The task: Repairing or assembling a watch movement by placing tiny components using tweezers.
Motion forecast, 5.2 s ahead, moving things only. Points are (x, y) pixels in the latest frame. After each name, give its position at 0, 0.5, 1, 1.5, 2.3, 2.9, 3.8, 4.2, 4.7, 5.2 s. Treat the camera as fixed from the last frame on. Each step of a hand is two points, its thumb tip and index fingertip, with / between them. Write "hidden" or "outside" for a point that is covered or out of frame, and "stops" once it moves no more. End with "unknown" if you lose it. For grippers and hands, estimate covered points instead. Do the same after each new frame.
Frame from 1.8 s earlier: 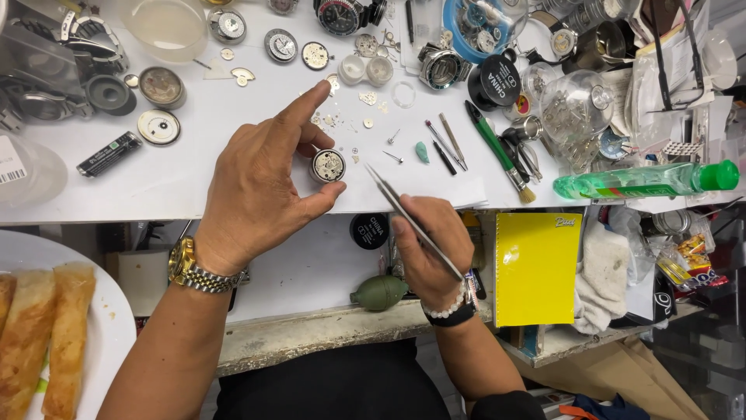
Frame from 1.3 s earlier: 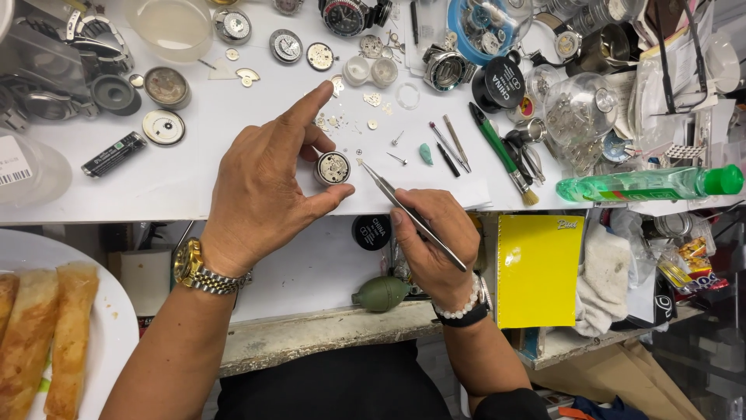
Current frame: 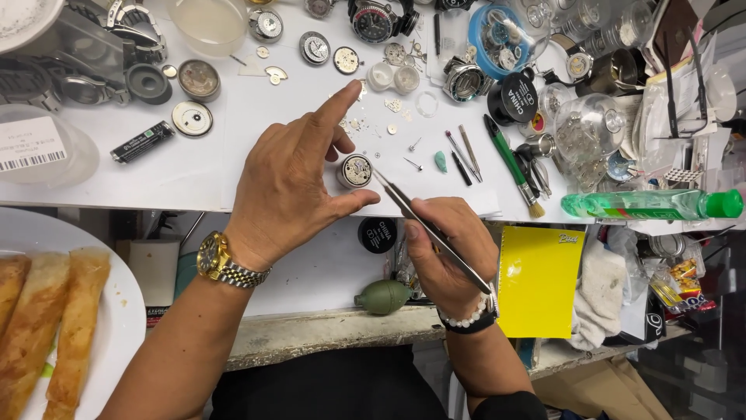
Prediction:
steel tweezers: (431, 231) (403, 238) (400, 237) (400, 238) (412, 232) (411, 231) (425, 235) (402, 231) (412, 234) (414, 187)
left hand: (377, 205)/(352, 89) (371, 197)/(356, 90) (364, 193)/(355, 91) (363, 191)/(355, 90) (350, 187)/(359, 92) (348, 186)/(360, 94) (366, 195)/(352, 91) (369, 197)/(353, 90) (366, 193)/(357, 92) (359, 175)/(344, 84)
right hand: (409, 224)/(417, 207) (395, 235)/(398, 225) (392, 232)/(390, 222) (391, 231)/(391, 223) (398, 229)/(399, 221) (398, 227)/(399, 218) (403, 228)/(410, 215) (390, 226)/(390, 209) (394, 226)/(397, 210) (399, 179)/(410, 162)

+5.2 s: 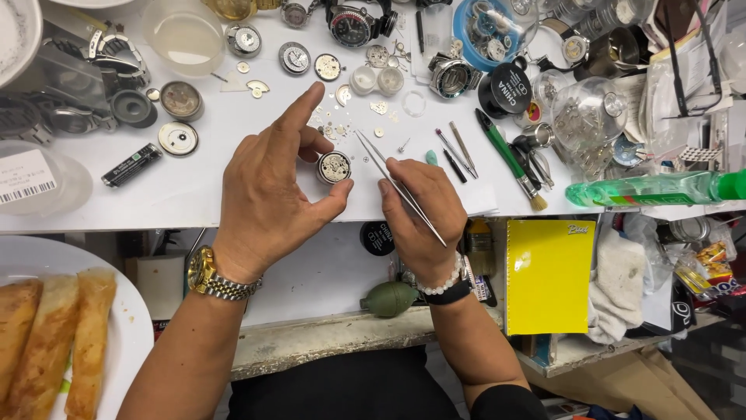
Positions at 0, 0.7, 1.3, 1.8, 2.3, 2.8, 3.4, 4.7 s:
steel tweezers: (401, 189) (400, 190) (397, 188) (397, 190) (392, 189) (405, 194) (401, 221) (410, 211)
right hand: (385, 182)/(394, 164) (383, 180)/(390, 167) (381, 178)/(388, 165) (382, 180)/(390, 167) (379, 180)/(384, 166) (388, 185)/(395, 175) (377, 213)/(385, 201) (392, 217)/(395, 197)

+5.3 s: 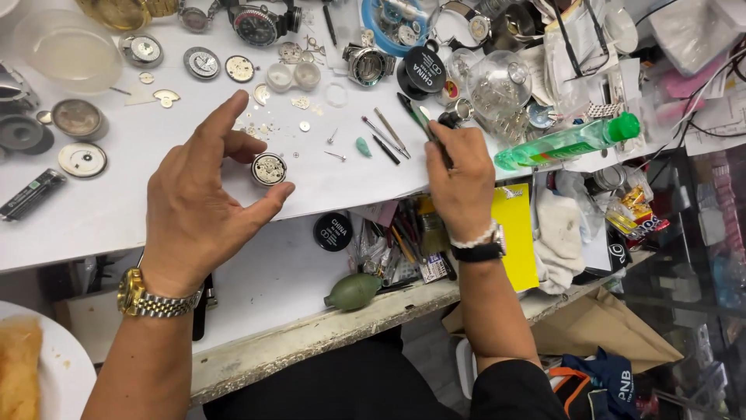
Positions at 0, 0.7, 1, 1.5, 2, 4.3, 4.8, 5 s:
steel tweezers: (438, 146) (440, 165) stops
right hand: (437, 142)/(436, 121) (409, 132)/(417, 123) (404, 131)/(412, 122) (405, 131)/(420, 121) (403, 135)/(420, 123) (430, 273)/(426, 256) unknown

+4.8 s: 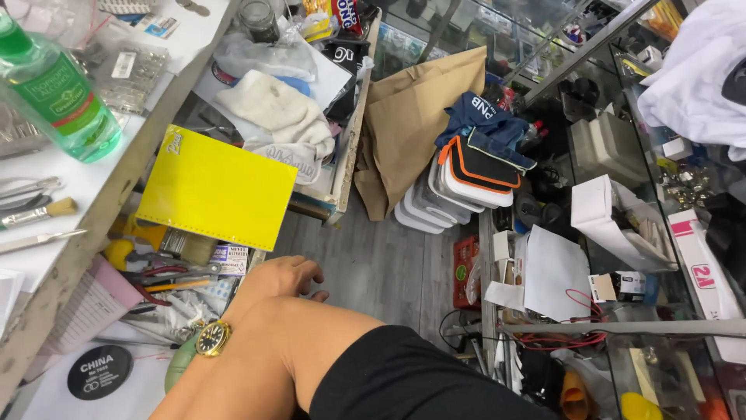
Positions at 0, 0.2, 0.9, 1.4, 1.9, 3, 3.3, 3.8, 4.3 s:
left hand: (325, 294)/(317, 282) (325, 289)/(315, 276) outside outside outside outside outside stops

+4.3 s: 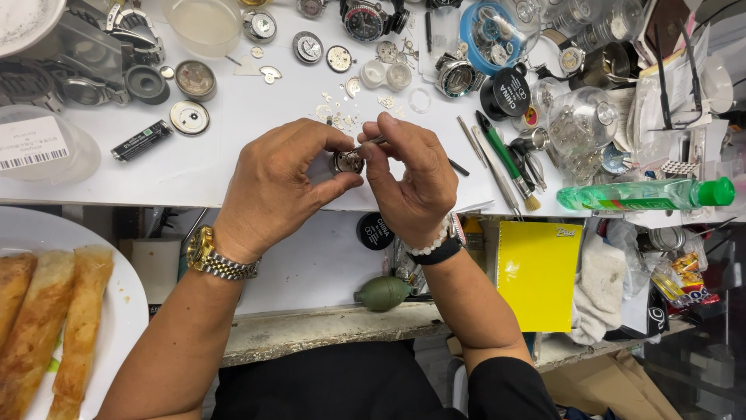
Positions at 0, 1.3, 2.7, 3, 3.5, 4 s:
small screwdriver with purple cap: (372, 141) (363, 144) (356, 137) hidden hidden hidden
right hand: (371, 145)/(389, 121) (370, 139)/(378, 119) (364, 144)/(367, 114) (367, 143)/(370, 115) stops

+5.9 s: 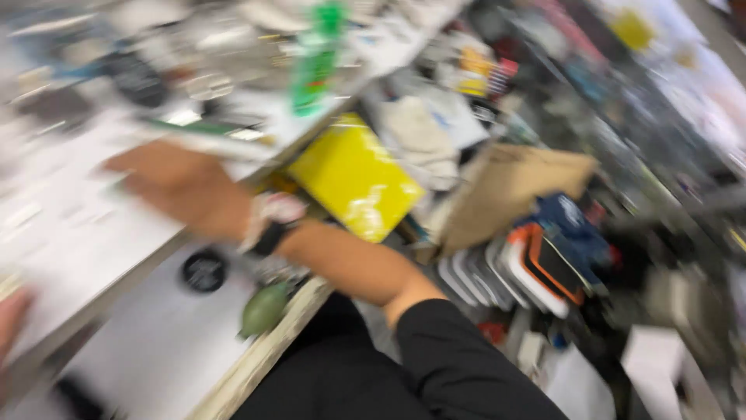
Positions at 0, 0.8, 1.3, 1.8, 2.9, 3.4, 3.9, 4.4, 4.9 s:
steel tweezers: (198, 155) (198, 155) (198, 155) hidden (129, 256) (124, 258) (132, 246) (104, 241) (80, 263)
right hand: (138, 182)/(116, 168) (177, 151)/(171, 143) (227, 150)/(222, 150) (213, 153)/(199, 131) (104, 255)/(93, 240) (105, 253)/(88, 242) (109, 244)/(98, 228) (86, 245)/(61, 220) (72, 262)/(30, 258)

